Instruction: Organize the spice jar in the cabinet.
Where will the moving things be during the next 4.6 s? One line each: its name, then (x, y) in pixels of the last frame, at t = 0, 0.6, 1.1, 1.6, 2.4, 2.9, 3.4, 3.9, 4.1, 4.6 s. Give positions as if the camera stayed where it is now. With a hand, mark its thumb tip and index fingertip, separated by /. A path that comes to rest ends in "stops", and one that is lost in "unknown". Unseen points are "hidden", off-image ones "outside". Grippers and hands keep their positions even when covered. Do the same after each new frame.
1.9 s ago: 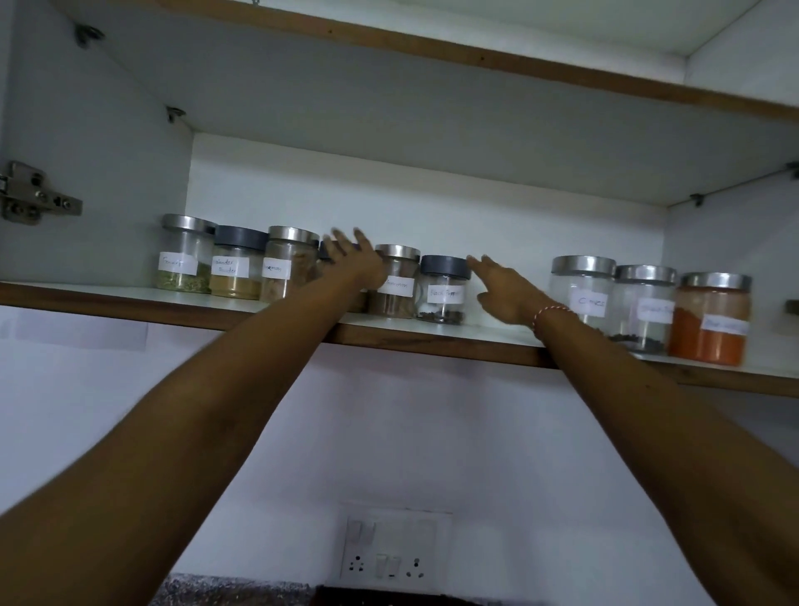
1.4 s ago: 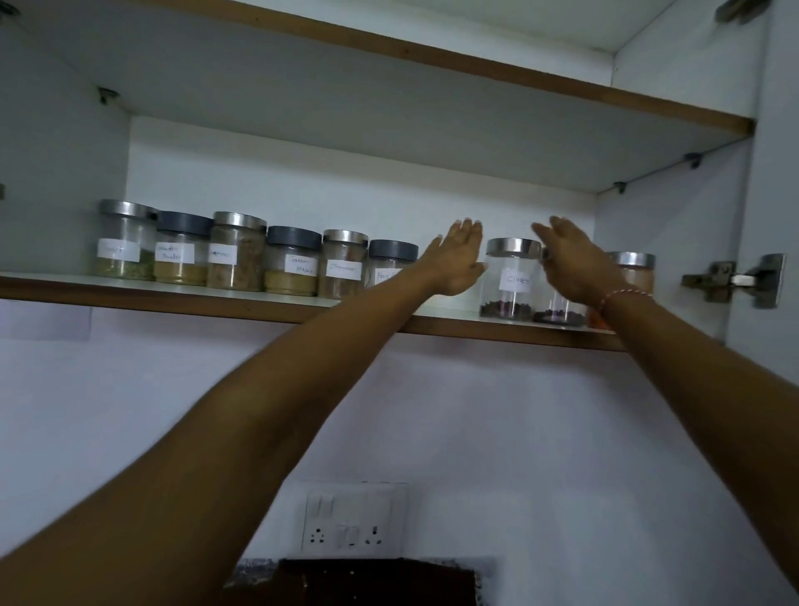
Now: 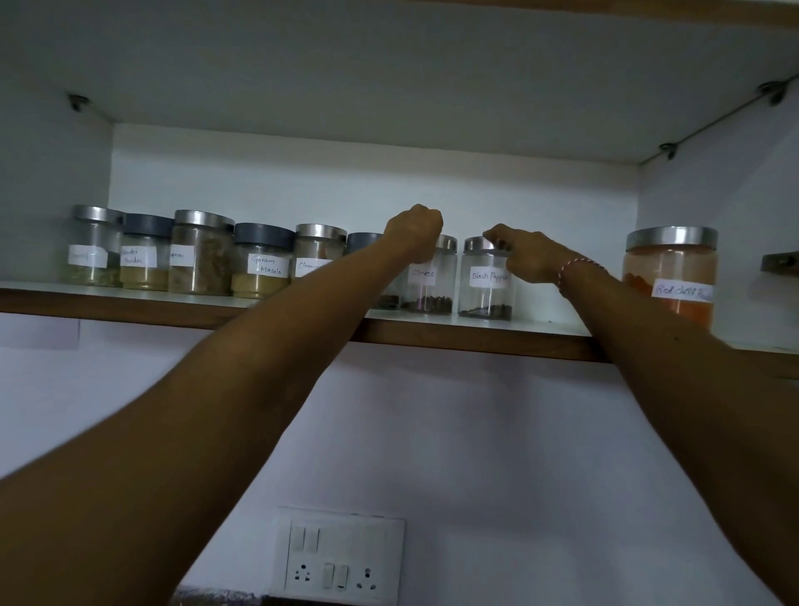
red chilli powder jar: (669, 280) (669, 280) (669, 280) (636, 285) (548, 285) stops
left hand: (419, 242)/(423, 238) (429, 231)/(439, 205) (607, 241)/(622, 203) (604, 248)/(617, 240) (530, 257)/(532, 252) (537, 272)/(530, 231) (340, 268)/(356, 223) (146, 263)/(164, 222) (137, 234)/(156, 198) (157, 231)/(190, 208)
right hand: (512, 259)/(489, 236) (531, 259)/(505, 207) (731, 223)/(720, 180) (681, 247)/(664, 233) (581, 264)/(568, 246) (583, 272)/(569, 229) (493, 250)/(471, 201) (239, 256)/(211, 216) (190, 222)/(194, 186) (225, 221)/(227, 210)

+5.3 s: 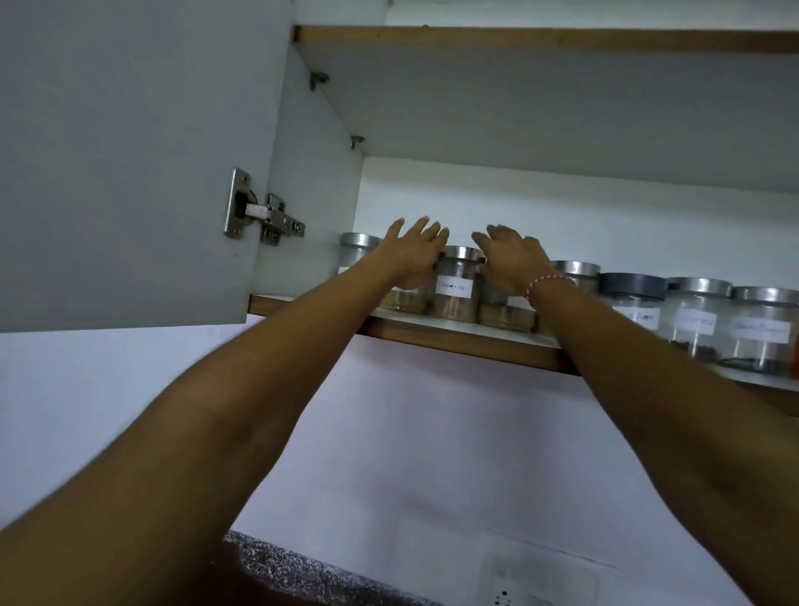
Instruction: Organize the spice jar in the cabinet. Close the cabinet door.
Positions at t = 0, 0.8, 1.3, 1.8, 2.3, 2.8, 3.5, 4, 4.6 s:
wooden cabinet door: (131, 156) (131, 156) (131, 156) (131, 156) outside outside (468, 50) (475, 105) (464, 126)
left hand: (427, 259)/(443, 222) (556, 286)/(570, 189) unknown
right hand: (478, 265)/(477, 231) (634, 313)/(673, 209) unknown

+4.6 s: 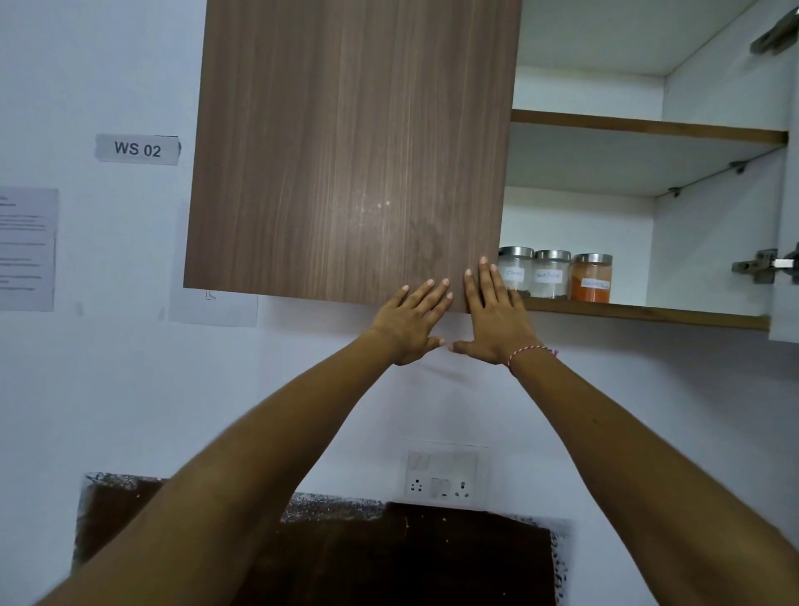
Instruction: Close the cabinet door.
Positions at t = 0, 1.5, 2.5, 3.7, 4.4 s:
wooden cabinet door: (352, 152) hidden (392, 152) stops
wooden cabinet door: (789, 212) outside outside (671, 174) (710, 170)
left hand: (446, 334)/(450, 287) outside outside (523, 334)/(505, 272) (499, 318)/(463, 263)
right hand: (446, 340)/(471, 267) outside outside (512, 319)/(534, 275) (537, 321)/(571, 270)

